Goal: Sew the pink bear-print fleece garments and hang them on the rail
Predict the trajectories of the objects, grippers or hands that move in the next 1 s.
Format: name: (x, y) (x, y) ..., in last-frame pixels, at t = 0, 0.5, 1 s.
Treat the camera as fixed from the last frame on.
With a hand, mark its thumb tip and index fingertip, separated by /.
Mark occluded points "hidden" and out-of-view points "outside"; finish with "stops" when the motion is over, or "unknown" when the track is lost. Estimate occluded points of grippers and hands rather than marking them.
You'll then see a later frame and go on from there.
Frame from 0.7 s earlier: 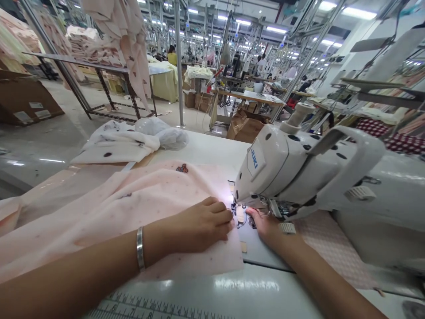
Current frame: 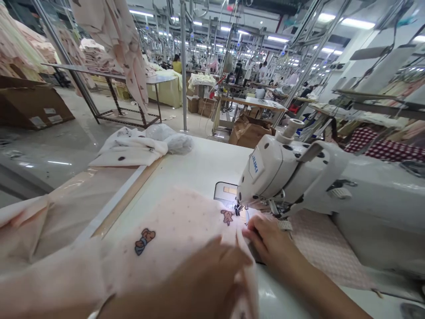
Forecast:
pink bear-print fleece garment: (169, 244) (168, 233) (176, 229)
left hand: (234, 279)/(242, 265) (236, 245)/(238, 231) (239, 237)/(238, 220)
right hand: (248, 229)/(252, 236) (265, 225)/(257, 226) (248, 255)/(245, 224)

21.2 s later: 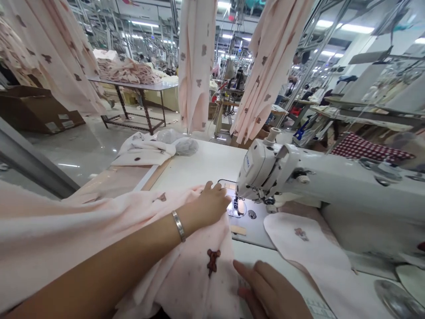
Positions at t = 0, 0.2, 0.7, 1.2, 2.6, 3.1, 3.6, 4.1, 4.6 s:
pink bear-print fleece garment: (166, 248) (171, 257) (163, 231) (168, 227) (184, 204) (187, 223) (180, 194) (191, 185) (190, 191)
left hand: (222, 206)/(223, 209) (225, 204)/(226, 201) (235, 261)/(237, 238) (241, 257)/(243, 235) (228, 225)/(235, 225) (229, 203)/(226, 209) (228, 202)/(232, 200) (233, 207)/(234, 203) (224, 226)/(222, 234)

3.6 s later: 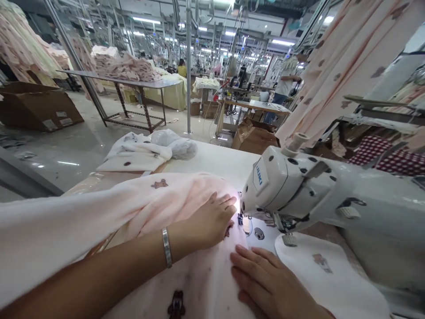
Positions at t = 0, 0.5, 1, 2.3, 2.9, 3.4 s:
pink bear-print fleece garment: (173, 208) (186, 198) (185, 206) (182, 208) (186, 197) (186, 198)
left hand: (230, 219)/(235, 215) (237, 228)/(238, 221) (225, 254)/(223, 265) (232, 260)/(234, 246) (237, 241)/(234, 242) (240, 237)/(235, 243)
right hand: (241, 285)/(234, 269) (256, 249)/(249, 240) (248, 277)/(240, 275) (242, 275)/(236, 275) (247, 249)/(241, 249) (257, 236)/(252, 228)

